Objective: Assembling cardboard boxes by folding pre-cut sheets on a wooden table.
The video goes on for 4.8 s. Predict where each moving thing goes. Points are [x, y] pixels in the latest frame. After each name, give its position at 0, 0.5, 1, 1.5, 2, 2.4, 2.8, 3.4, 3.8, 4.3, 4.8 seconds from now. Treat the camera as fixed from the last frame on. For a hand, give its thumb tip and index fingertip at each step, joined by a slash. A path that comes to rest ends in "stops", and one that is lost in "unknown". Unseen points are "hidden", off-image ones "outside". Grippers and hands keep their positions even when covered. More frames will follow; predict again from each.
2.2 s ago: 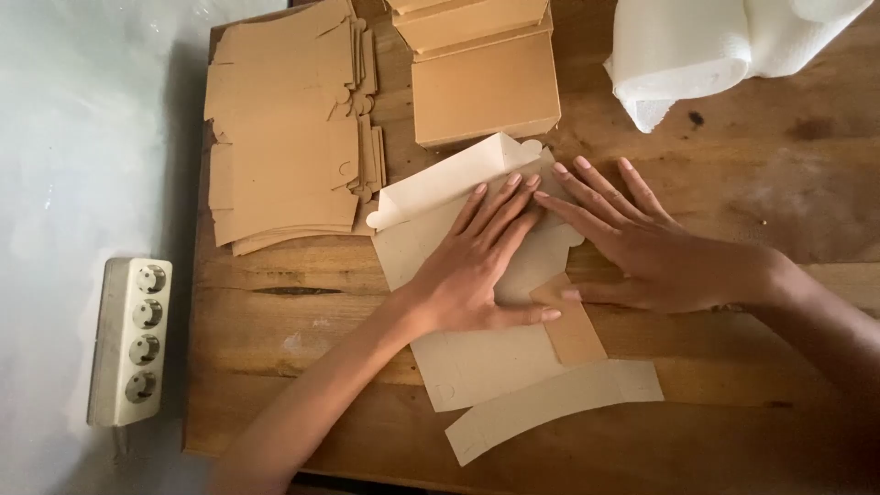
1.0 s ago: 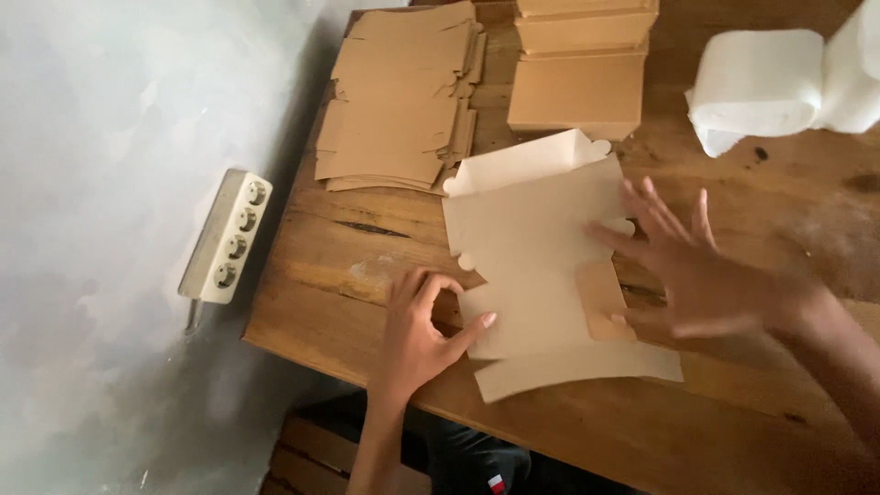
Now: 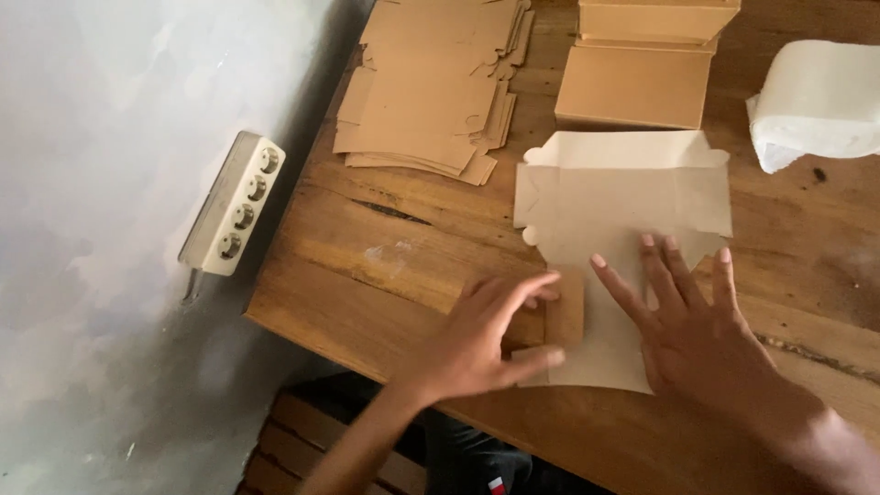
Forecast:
flat die-cut cardboard box blank, brown with a pale inner side: [626, 254] [623, 231] stops
left hand: [563, 361]/[563, 275] [562, 263]/[560, 240] [561, 269]/[557, 235] [554, 314]/[562, 229] [552, 320]/[580, 225] [554, 290]/[569, 241] [553, 260]/[563, 238] [560, 273]/[566, 231] [557, 309]/[585, 217] [555, 308]/[582, 231] [556, 265]/[574, 232]
right hand: [649, 334]/[597, 263] [683, 304]/[599, 262] [681, 306]/[594, 262] [670, 302]/[595, 263] [674, 317]/[593, 264] [670, 315]/[595, 263] [674, 317]/[596, 263] [674, 306]/[596, 263] [674, 309]/[595, 262] [677, 313]/[593, 258] [678, 315]/[597, 265]

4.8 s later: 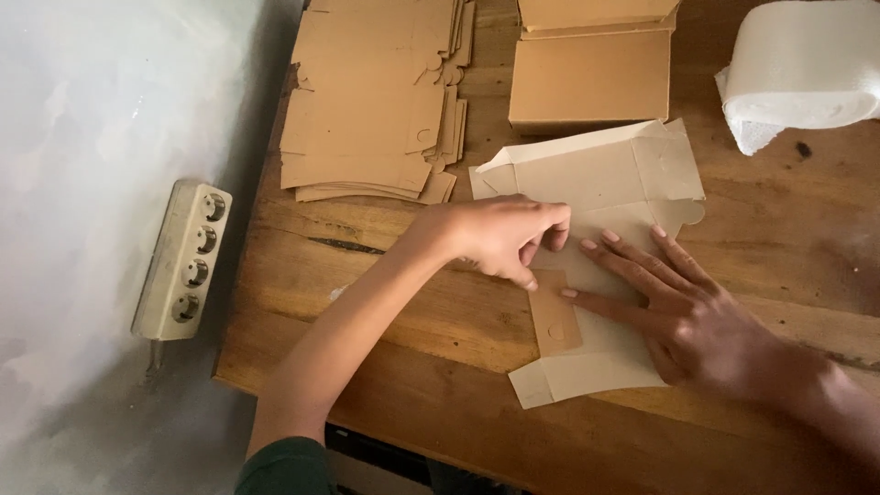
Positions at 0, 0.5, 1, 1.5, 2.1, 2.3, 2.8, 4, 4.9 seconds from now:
flat die-cut cardboard box blank, brown with a pale inner side: [594, 249] [595, 249] [595, 249] [595, 249] [596, 249] [596, 249] [596, 248] [622, 307] [613, 391]
left hand: [532, 289]/[547, 250] [534, 298]/[545, 250] [539, 337]/[557, 242] [537, 343]/[558, 244] [534, 306]/[554, 252] [530, 294]/[551, 253] [525, 313]/[551, 256] [527, 368]/[536, 360] [695, 388]/[662, 267]
right hand: [668, 330]/[573, 293] [665, 323]/[574, 292] [673, 328]/[572, 291] [664, 327]/[573, 290] [671, 324]/[574, 290] [676, 325]/[576, 290] [667, 327]/[575, 292] [788, 348]/[756, 341] [722, 318]/[759, 345]

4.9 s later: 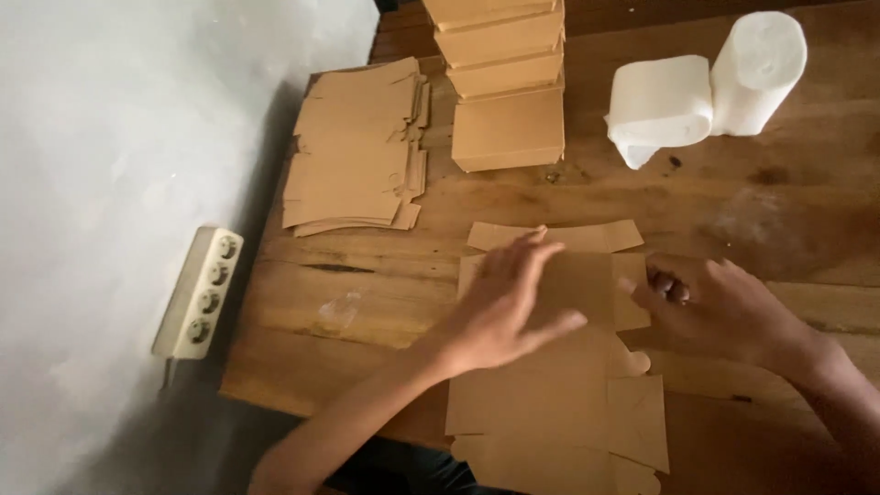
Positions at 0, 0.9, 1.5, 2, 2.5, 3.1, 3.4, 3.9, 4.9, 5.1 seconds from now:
flat die-cut cardboard box blank, brown with a pale inner side: [553, 360] [540, 332] [542, 332] [541, 338] stops
left hand: [582, 320]/[560, 243] [590, 310]/[585, 256] [584, 309]/[568, 279] [585, 312]/[579, 276] [584, 315]/[575, 284] [586, 313]/[578, 278] [583, 315]/[571, 280] [582, 315]/[578, 275] [584, 314]/[573, 281] [584, 314]/[571, 281]
right hand: [622, 286]/[659, 307] [593, 323]/[587, 197] [597, 275]/[589, 200] [608, 257]/[593, 204] [592, 294]/[585, 202] [590, 312]/[585, 199] [594, 285]/[587, 200] [601, 257]/[589, 205] [591, 320]/[586, 201] [591, 289]/[588, 201]

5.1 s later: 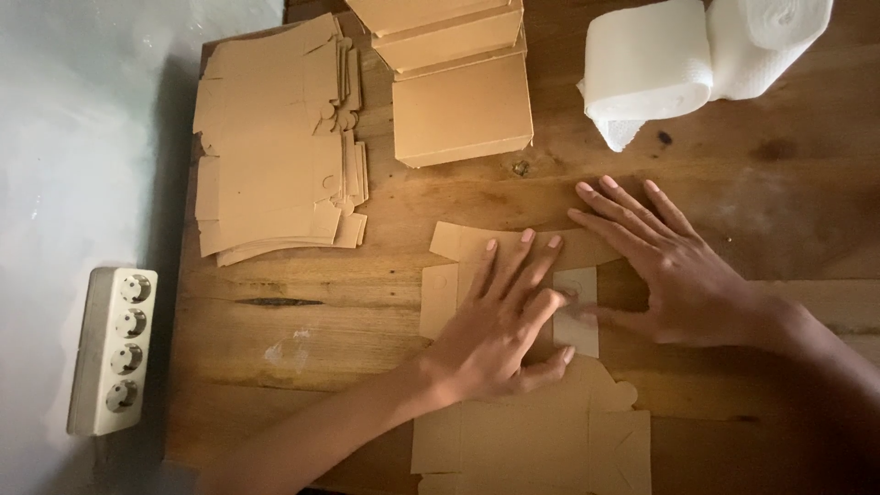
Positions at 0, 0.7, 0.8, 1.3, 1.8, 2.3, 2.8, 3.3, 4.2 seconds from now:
left hand: [575, 352]/[555, 307] [575, 354]/[561, 303] [576, 354]/[560, 302] [575, 354]/[557, 305] [575, 355]/[559, 301] [574, 355]/[558, 303] [562, 358]/[558, 295] [438, 339]/[432, 230] [456, 271]/[451, 256]
right hand: [579, 314]/[568, 208] [593, 280]/[572, 209] [586, 293]/[570, 207] [579, 347]/[569, 209] [581, 298]/[571, 207] [586, 279]/[571, 209] [588, 337]/[569, 210] [585, 331]/[509, 263] [535, 321]/[500, 297]

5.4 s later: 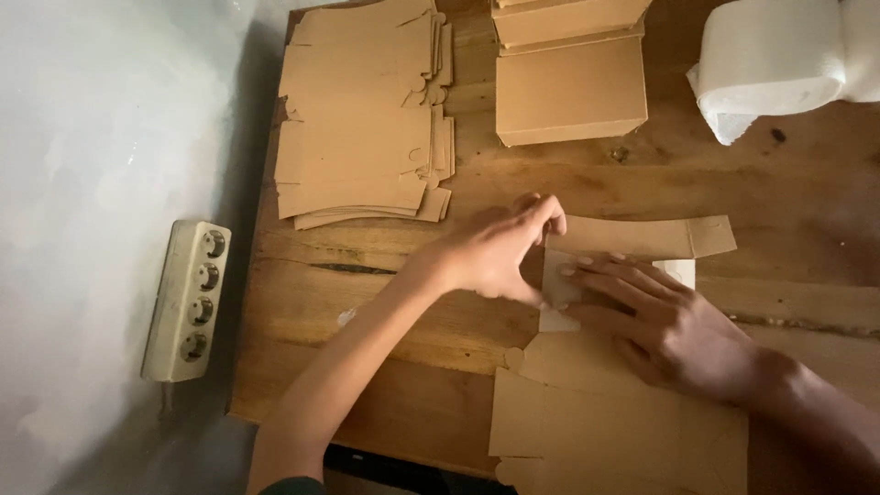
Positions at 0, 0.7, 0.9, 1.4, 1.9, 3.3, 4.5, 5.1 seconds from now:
left hand: [546, 319]/[552, 238] [550, 256]/[550, 228] [545, 282]/[552, 232] [545, 323]/[554, 236] [546, 287]/[552, 235] [545, 336]/[560, 241] [554, 254]/[552, 230] [546, 312]/[555, 235]

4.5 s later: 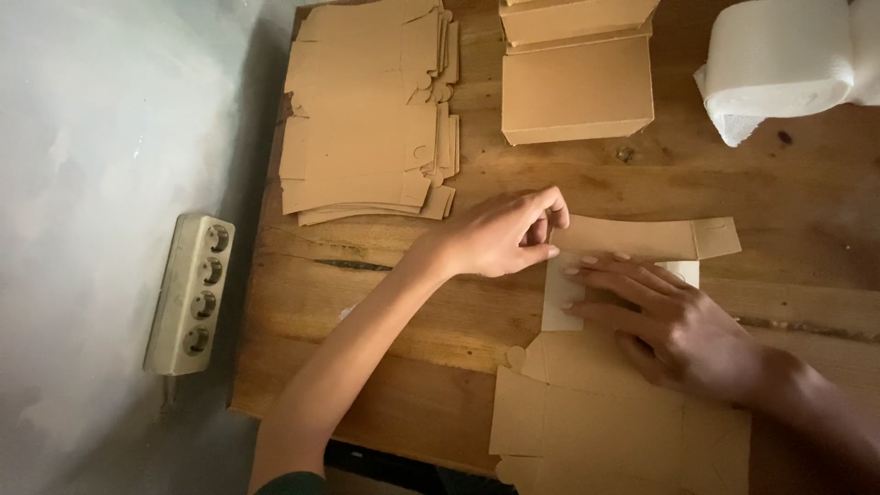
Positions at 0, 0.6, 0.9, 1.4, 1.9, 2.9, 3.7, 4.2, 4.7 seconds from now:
flat die-cut cardboard box blank, brown with a pale inner side: [619, 368] [618, 368] [619, 368] [616, 375] [618, 384] [656, 313] [624, 344] [621, 340] [612, 338]
left hand: [556, 254]/[555, 230] [548, 312]/[557, 235] [545, 328]/[560, 239] [549, 315]/[559, 235] [558, 285]/[558, 232] [483, 137]/[581, 235] [576, 285]/[573, 262] [564, 311]/[589, 217] [558, 295]/[586, 224]
right hand: [621, 325]/[574, 312] [621, 325]/[572, 309] [622, 326]/[573, 310] [605, 324]/[595, 276] [561, 327]/[544, 252] [828, 229]/[858, 225] [682, 291]/[672, 270] [681, 333]/[678, 230] [684, 284]/[670, 225]

